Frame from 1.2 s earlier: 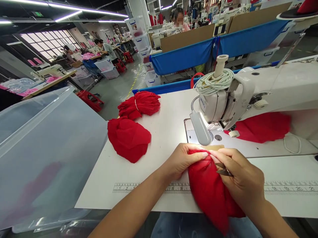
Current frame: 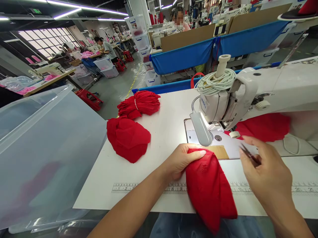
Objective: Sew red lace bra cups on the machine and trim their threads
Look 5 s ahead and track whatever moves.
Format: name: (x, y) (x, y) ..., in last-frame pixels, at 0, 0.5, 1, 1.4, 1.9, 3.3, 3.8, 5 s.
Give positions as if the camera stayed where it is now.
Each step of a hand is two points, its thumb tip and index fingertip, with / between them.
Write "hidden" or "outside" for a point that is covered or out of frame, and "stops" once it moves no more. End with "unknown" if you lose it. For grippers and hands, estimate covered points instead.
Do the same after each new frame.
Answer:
red lace bra cup: (210, 185) (210, 187) (209, 186) (209, 186) (208, 186) (206, 185) (207, 186) (217, 188)
red-handled thread snips: (250, 155) (255, 161) (222, 159) (234, 156) (235, 166) (232, 162) (217, 159) (235, 161)
right hand: (242, 151)/(241, 147) (236, 150)/(232, 156) (223, 162)/(221, 153) (228, 156)/(223, 149) (224, 157)/(222, 159) (225, 157)/(222, 156) (222, 164)/(218, 154) (224, 157)/(224, 165)

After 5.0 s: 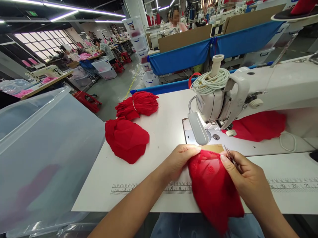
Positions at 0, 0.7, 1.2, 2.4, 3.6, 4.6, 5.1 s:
red lace bra cup: (214, 186) (208, 186) (207, 186) (209, 185) (206, 185) (205, 187) (205, 191)
red-handled thread snips: (232, 159) (223, 163) (221, 163) (230, 155) (221, 163) (220, 159) (227, 159)
left hand: (206, 149)/(204, 161) (209, 154)/(214, 155) (210, 154)/(215, 154) (210, 154)/(208, 162) (211, 153)/(214, 158) (210, 157)/(205, 166) (208, 153)/(212, 158)
right hand: (221, 155)/(221, 164) (221, 161)/(220, 151) (218, 161)/(217, 156) (224, 155)/(222, 154) (217, 162)/(217, 156) (219, 162)/(215, 159) (219, 166)/(222, 155)

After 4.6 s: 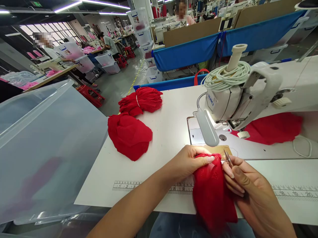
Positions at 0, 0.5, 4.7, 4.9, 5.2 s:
red lace bra cup: (213, 190) (213, 195) (203, 172) (205, 180) (212, 193)
red-handled thread snips: (230, 162) (236, 162) hidden hidden hidden
left hand: (219, 159)/(212, 168) (216, 155)/(220, 160) (206, 153)/(204, 153) (207, 153)/(204, 153) (210, 152)/(206, 154)
right hand: (229, 165)/(223, 161) (228, 169)/(231, 157) unknown

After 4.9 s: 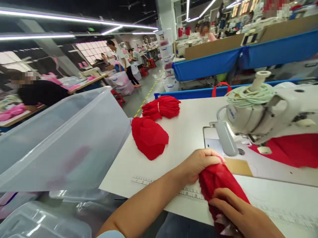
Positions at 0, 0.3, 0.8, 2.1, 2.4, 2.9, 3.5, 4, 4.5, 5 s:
red lace bra cup: (222, 188) (228, 201) (233, 204) (231, 200) (242, 201) (240, 204) (237, 207) (242, 206) (240, 210) (236, 208)
red-handled thread snips: hidden hidden (253, 177) (253, 185) (271, 188) (256, 190) (247, 186) (257, 183) (300, 186) (281, 186)
left hand: (225, 163)/(222, 162) (228, 162)/(224, 163) (232, 164)/(225, 167) (221, 157)/(214, 161) (230, 166)/(223, 163) (239, 178)/(227, 166) (242, 192)/(239, 165) (223, 182)/(235, 170) (237, 182)/(237, 188) (245, 186)/(240, 184)

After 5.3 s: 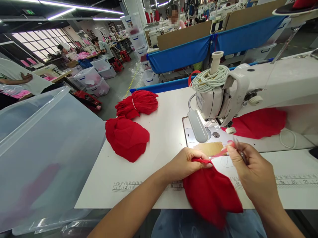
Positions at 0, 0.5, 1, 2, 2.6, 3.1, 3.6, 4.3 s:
red lace bra cup: (211, 190) (212, 190) (210, 192) (204, 194) (207, 190) (217, 186) (217, 190) (217, 184)
red-handled thread snips: (241, 153) (232, 173) (232, 169) (243, 156) (289, 183) (248, 171) (281, 198) (243, 165)
left hand: (216, 166)/(214, 171) (213, 167)/(215, 171) (210, 171)/(215, 176) (209, 171)/(214, 177) (208, 163)/(207, 172) (205, 157)/(210, 163) (209, 159)/(215, 166) (204, 152)/(204, 155)
right hand: (228, 148)/(229, 148) (223, 172)/(221, 175) (221, 162)/(222, 168) (239, 152)/(239, 158) (261, 174)/(271, 193) (241, 169)/(225, 155) (252, 195)/(242, 183) (227, 157)/(229, 169)

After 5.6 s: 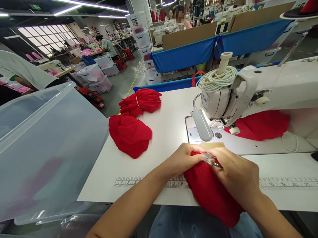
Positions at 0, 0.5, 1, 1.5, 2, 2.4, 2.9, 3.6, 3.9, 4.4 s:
red lace bra cup: (213, 188) (213, 189) (216, 186) (213, 199) (192, 171) (206, 161) (206, 187) (210, 181) (214, 181) (218, 182)
red-handled thread snips: (213, 160) (219, 158) (265, 172) (278, 173) stops
left hand: (210, 159)/(208, 166) (213, 159)/(210, 167) (205, 156)/(206, 147) (204, 176)/(214, 168) (190, 176)/(195, 156) (192, 171)/(203, 155) (207, 168)/(202, 174) (203, 189)/(216, 178) (206, 188)/(212, 178) (222, 197)/(218, 177)
right hand: (219, 154)/(212, 155) (223, 154)/(216, 153) (259, 174)/(257, 160) (217, 169)/(202, 156) (227, 227)/(223, 186) (225, 162)/(218, 151) (244, 163)/(238, 158) (211, 190)/(207, 189) (224, 188)/(217, 180) (221, 185)/(215, 182)

